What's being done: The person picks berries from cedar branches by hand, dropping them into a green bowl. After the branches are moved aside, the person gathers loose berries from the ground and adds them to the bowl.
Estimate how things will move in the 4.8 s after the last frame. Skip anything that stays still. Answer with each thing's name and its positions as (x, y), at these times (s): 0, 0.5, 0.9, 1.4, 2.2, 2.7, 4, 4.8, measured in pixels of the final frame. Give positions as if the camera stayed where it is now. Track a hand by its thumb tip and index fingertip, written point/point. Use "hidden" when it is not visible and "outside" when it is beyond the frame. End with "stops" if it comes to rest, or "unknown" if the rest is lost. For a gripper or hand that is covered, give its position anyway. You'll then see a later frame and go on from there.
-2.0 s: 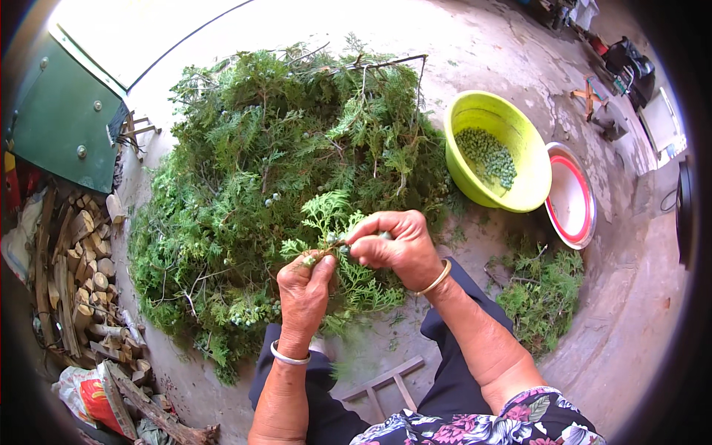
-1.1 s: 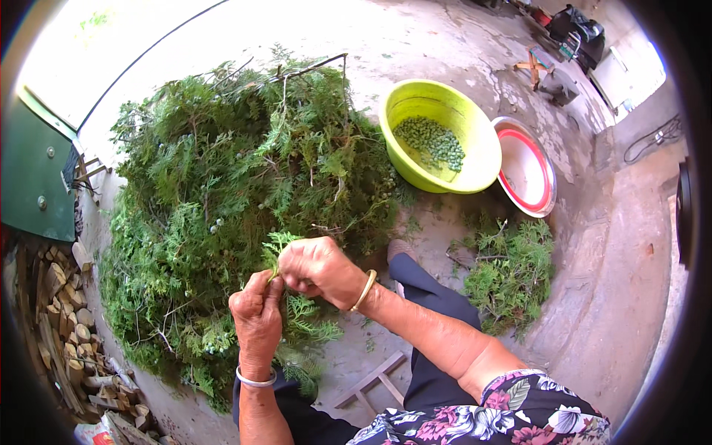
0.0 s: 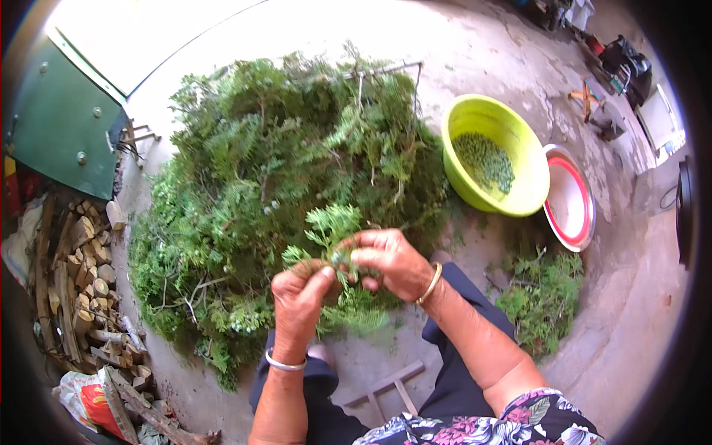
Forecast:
leafy cedar branch: (339, 267) (354, 271) (336, 274) (358, 267) (351, 267) (350, 269) (354, 269) (322, 270)
handful of green berries: (417, 237) (452, 209) (475, 189) hidden hidden hidden hidden hidden
left hand: (327, 272)/(334, 274) (336, 279)/(342, 282) (324, 268)/(331, 273) (349, 264)/(350, 265) (348, 272)/(344, 264) (344, 268)/(347, 266) (345, 269)/(346, 279) (277, 252)/(290, 254)
right hand: (353, 255)/(344, 260) (380, 234)/(373, 223) (507, 185)/(480, 185) (378, 258)/(380, 244) (352, 263)/(351, 263) (370, 244)/(365, 246) (370, 244)/(370, 245) (335, 300)/(331, 292)

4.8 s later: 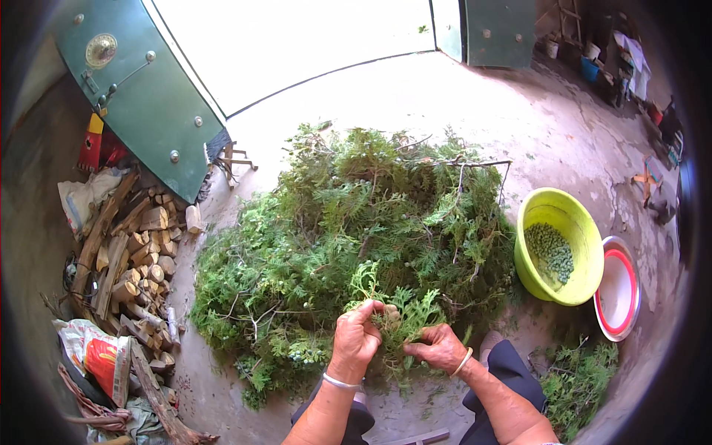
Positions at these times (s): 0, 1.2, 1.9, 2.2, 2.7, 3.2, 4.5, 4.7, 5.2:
leafy cedar branch: (400, 323) (457, 276) (428, 269) (435, 276) (434, 283) (428, 270) (416, 275) (419, 267) (424, 262)
left hand: (367, 300)/(378, 304) (434, 330)/(433, 324) (411, 315)/(414, 316) (424, 325)/(425, 327) (420, 328)/(421, 323) (421, 328)/(424, 324) (405, 320)/(411, 319) (401, 320)/(409, 320) (400, 322)/(407, 324)
right hand: (404, 349)/(401, 343) (463, 292)/(461, 297) (431, 318)/(427, 312) (429, 320)/(426, 321) (434, 318)/(429, 327) (437, 314)/(436, 308) (443, 309)/(437, 308) (447, 312)/(441, 306) (516, 291)/(505, 284)

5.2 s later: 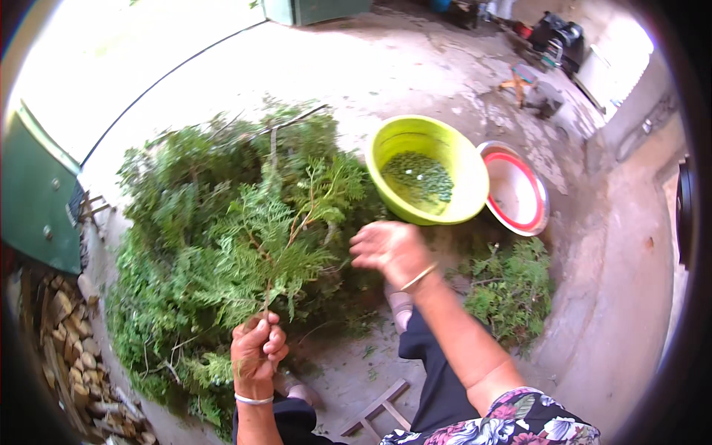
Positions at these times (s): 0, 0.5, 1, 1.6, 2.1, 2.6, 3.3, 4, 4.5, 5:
leafy cedar branch: (280, 239) (387, 217) (510, 285) (510, 285) (510, 285) (510, 285) hidden hidden hidden hidden
thin forked cedar branch: hidden hidden hidden (318, 269) (331, 254) (261, 262) (234, 274) (255, 298) (259, 305) (254, 312)
left hand: (262, 319)/(272, 318) (328, 331)/(334, 332) (298, 339)/(302, 340) (299, 342)/(298, 343) (316, 279)/(314, 277) (252, 290)/(257, 288) (282, 303)/(278, 289) (280, 316)/(276, 304) (291, 326)/(290, 313) (272, 330)/(270, 319)
right hand: (374, 239)/(362, 234) (416, 246)/(412, 257) (530, 301)/(525, 305) (366, 255)/(362, 254) (377, 243)/(370, 249) (308, 283)/(308, 289) (285, 304)/(286, 298) (324, 247)/(323, 242) (303, 295)/(304, 282) (334, 240)/(326, 239)

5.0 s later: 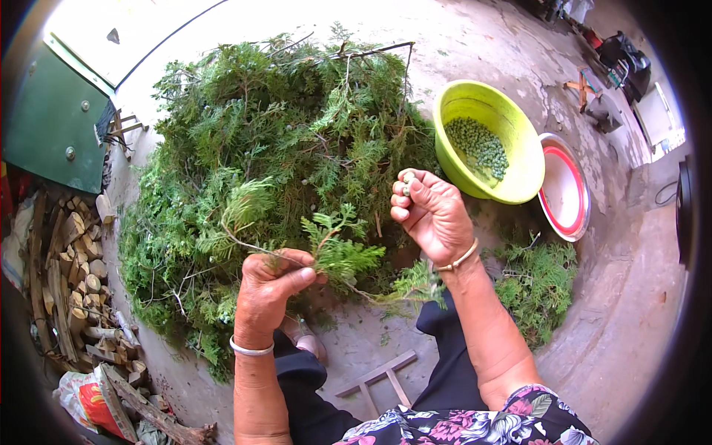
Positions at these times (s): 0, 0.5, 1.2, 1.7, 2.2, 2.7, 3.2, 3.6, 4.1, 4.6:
thin forked cedar branch: (328, 250) (298, 241) (301, 234) (270, 225) (298, 237) (361, 239) (338, 243) (341, 241) (321, 258) (289, 242)
handful of green berries: (407, 187) (410, 191) (414, 197) (406, 216) (382, 216) (392, 222) (406, 218) (416, 216) (427, 213) (408, 222)
left hand: (312, 274)/(313, 261) (295, 262)/(295, 250) (295, 256)/(295, 250) (221, 254)/(224, 250) (239, 260)/(242, 257) unknown
right hand: (411, 182)/(401, 179) (336, 264)/(329, 253) (413, 186)/(409, 179) (401, 184)/(397, 196) (383, 185)/(366, 190) (382, 187)/(365, 200) (375, 204)/(371, 193) (381, 199)/(379, 204) (415, 180)/(416, 185) (390, 191)/(392, 200)

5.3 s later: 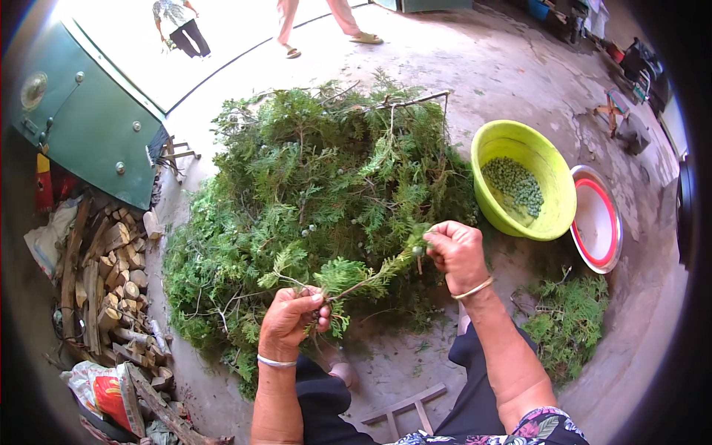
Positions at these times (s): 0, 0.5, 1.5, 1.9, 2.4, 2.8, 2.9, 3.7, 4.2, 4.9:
thin forked cedar branch: (350, 276) (335, 264) (363, 270) (346, 264) (370, 255) (368, 249) (368, 249) (428, 285) (369, 266) (391, 294)
handful of green berries: (439, 260) (436, 261) (438, 261) (477, 245) (556, 188) hidden hidden hidden hidden hidden
left hand: (321, 297)/(322, 297) (303, 285)/(305, 287) (326, 291)/(327, 292) (305, 286)/(307, 285) (332, 280)/(333, 274) (357, 277)/(357, 273) (367, 279)/(367, 274) (397, 322)/(386, 293) (377, 289)/(380, 279) (385, 289)/(387, 284)
right hand: (427, 237)/(428, 240) (427, 235)/(423, 241) (429, 239)/(431, 248) (477, 221)/(469, 236) (602, 179)/(575, 178) (505, 252)/(493, 248) (431, 306)/(432, 282) (404, 306)/(400, 285) (374, 319)/(384, 310) (412, 259)/(401, 253)

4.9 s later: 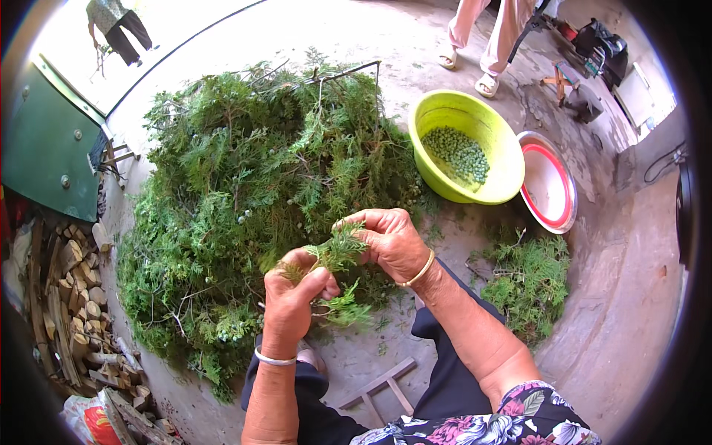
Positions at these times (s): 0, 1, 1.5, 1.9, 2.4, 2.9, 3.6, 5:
thin forked cedar branch: (334, 273) (335, 289) (337, 298) (329, 297) (355, 266) (542, 290) hidden hidden
cedar branch with berries: hidden hidden hidden hidden hidden hidden (363, 290) (361, 188)
left hand: (321, 267)/(324, 262) (304, 258)/(320, 262) (309, 261)/(312, 268) (284, 259)/(286, 262) (234, 241)/(259, 239) (263, 249)/(276, 256) (344, 313)/(342, 302) (325, 244)/(308, 231)
right hand: (347, 232)/(335, 227) (325, 267)/(325, 266) (357, 236)/(350, 238) (410, 208)/(399, 198) (385, 264)/(379, 264) (565, 265)/(578, 255) (427, 245)/(432, 237) (362, 202)/(358, 208)

